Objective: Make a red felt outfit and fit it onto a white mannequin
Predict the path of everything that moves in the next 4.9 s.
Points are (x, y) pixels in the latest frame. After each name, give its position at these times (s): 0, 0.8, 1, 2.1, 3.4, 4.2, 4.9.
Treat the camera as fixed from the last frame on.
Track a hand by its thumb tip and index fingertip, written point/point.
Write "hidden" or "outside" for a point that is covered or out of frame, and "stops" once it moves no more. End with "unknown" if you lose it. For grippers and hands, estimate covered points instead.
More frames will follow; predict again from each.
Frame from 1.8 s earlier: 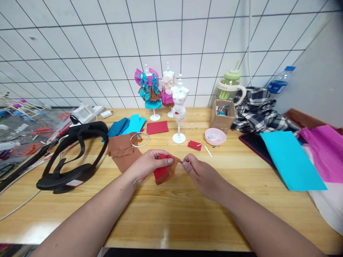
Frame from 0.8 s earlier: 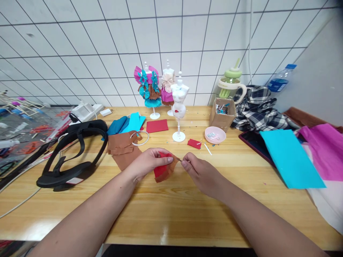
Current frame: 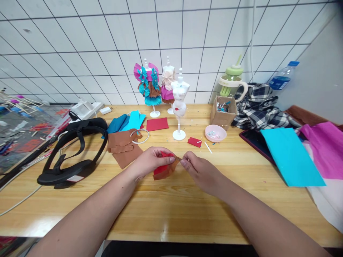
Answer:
red and brown layered felt strip: (164, 168) (164, 169) (164, 169) (164, 170) (165, 175) (166, 147) (169, 158)
black thread snips: (180, 158) (180, 159) (180, 159) (180, 160) (188, 158) (200, 142) (186, 175)
left hand: (178, 160)/(176, 159) (178, 161)/(176, 160) (178, 161)/(176, 160) (178, 163)/(175, 163) (180, 162)/(173, 159) (171, 152)/(171, 144) (165, 145)/(180, 158)
right hand: (182, 161)/(186, 166) (182, 161)/(186, 166) (182, 162)/(186, 166) (182, 162)/(186, 167) (177, 162)/(180, 164) (192, 142)/(189, 144) (186, 166)/(180, 166)

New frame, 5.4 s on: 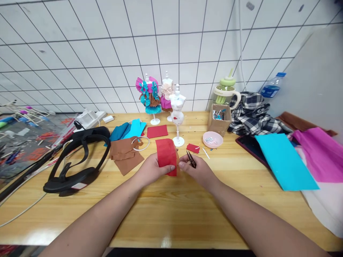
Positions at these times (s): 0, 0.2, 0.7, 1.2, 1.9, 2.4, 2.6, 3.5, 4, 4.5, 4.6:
red and brown layered felt strip: (167, 156) (168, 157) (168, 160) (173, 164) (172, 173) (173, 174) (171, 173) (168, 162) (169, 159) (166, 156) (165, 153)
black thread snips: (191, 160) (192, 159) (191, 163) (205, 155) (205, 155) (205, 155) (205, 155) (205, 155) (205, 155) (196, 157) (195, 157)
left hand: (177, 167)/(176, 159) (178, 169)/(177, 165) (175, 169)/(176, 161) (175, 177)/(176, 176) (176, 163)/(174, 165) (177, 163)/(175, 166) (176, 161)/(174, 164) (178, 163)/(178, 155) (178, 163)/(177, 157) (175, 160)/(169, 140) (173, 157)/(165, 138)
right hand: (179, 164)/(180, 164) (178, 167)/(181, 166) (189, 165)/(188, 162) (186, 156)/(181, 156) (182, 164)/(182, 163) (181, 163)/(182, 165) (181, 164)/(180, 162) (181, 160)/(179, 164) (179, 167)/(182, 165) (189, 158)/(188, 158) (196, 159)/(194, 158)

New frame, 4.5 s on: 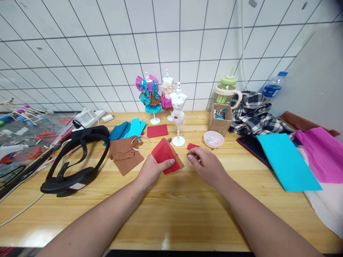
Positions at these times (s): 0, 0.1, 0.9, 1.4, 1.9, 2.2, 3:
red and brown layered felt strip: (167, 156) (165, 153) (161, 151) stops
black thread snips: (197, 156) (196, 157) (190, 154) (180, 163) stops
left hand: (176, 160)/(169, 140) (173, 157)/(165, 137) (172, 155)/(164, 137) (170, 154)/(162, 136) (173, 156)/(163, 137) stops
right hand: (190, 158)/(189, 158) (196, 158)/(195, 157) (189, 159)/(187, 158) (180, 165)/(180, 174) (178, 167)/(179, 176) stops

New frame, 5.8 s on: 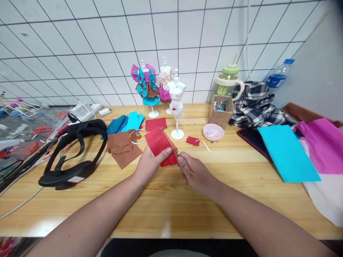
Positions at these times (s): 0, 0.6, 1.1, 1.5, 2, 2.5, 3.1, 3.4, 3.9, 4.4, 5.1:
black thread snips: (177, 154) (177, 154) (177, 154) (177, 153) (176, 154) (177, 155) (177, 154) (178, 154) (179, 153) (179, 153) (205, 134)
left hand: (171, 149)/(168, 142) (174, 152)/(170, 144) (171, 149)/(166, 141) (172, 150)/(163, 139) (172, 151)/(164, 140) (172, 152)/(165, 140) (174, 154)/(165, 141) (176, 155)/(167, 141) (177, 155)/(167, 141) (178, 157)/(167, 141) (172, 149)/(162, 136)
right hand: (178, 157)/(181, 169) (178, 157)/(180, 169) (177, 157)/(180, 169) (177, 157)/(180, 169) (177, 158)/(180, 170) (178, 158)/(181, 173) (178, 157)/(181, 170) (178, 157)/(181, 169) (179, 156)/(181, 168) (179, 156)/(181, 169) (205, 133)/(204, 144)

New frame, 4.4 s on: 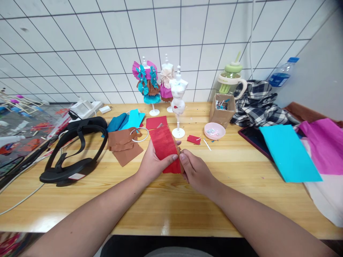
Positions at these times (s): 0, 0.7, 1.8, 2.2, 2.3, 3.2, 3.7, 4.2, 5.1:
red and brown layered felt strip: (165, 148) (161, 144) (163, 150) (165, 151) (171, 157) (170, 156) (171, 158) (173, 149) (176, 146)
black thread snips: (180, 151) (207, 133) (206, 140) (196, 152) (205, 140) (198, 146) (207, 143) stops
left hand: (179, 155)/(168, 139) (173, 148)/(163, 134) (170, 144)/(169, 140) (166, 148)/(172, 145) (168, 155)/(177, 150) (169, 164)/(172, 160) (170, 168)/(177, 157) (168, 152)/(169, 151) (165, 145)/(161, 151)
right hand: (180, 154)/(182, 167) (207, 131)/(206, 142) (202, 145)/(202, 140) (195, 153)/(190, 153) (201, 146)/(198, 143) (198, 149)/(197, 146) (176, 176)/(176, 165) (187, 147)/(187, 149) (192, 140)/(193, 142)

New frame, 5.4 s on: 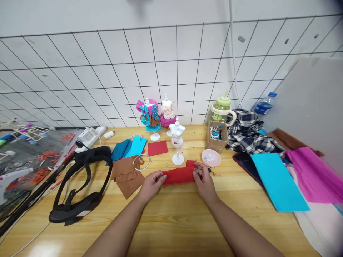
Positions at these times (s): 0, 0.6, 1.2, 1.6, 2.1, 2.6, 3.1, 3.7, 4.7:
red and brown layered felt strip: (178, 176) (179, 177) (190, 174) (203, 176) (201, 178) (199, 176) (198, 173) (196, 183) (194, 178)
plain white mini mannequin: (177, 141) (177, 141) (177, 141) (182, 148) (187, 161) (190, 165) (187, 165) (193, 176) (192, 171)
left hand: (167, 176)/(164, 182) (168, 179)/(171, 179) (167, 152)/(162, 140) (190, 144)/(185, 138) (186, 151)/(184, 149) (195, 161)/(190, 154) (185, 159)/(187, 151) (189, 171)/(196, 163) (186, 162)/(184, 162)
right hand: (194, 171)/(194, 166) (187, 181)/(185, 169) (190, 166)/(186, 166) (202, 167)/(197, 167) (198, 166)/(202, 162) (196, 166)/(201, 163) (201, 165)/(199, 159) (199, 170)/(195, 161) (197, 168)/(190, 161)

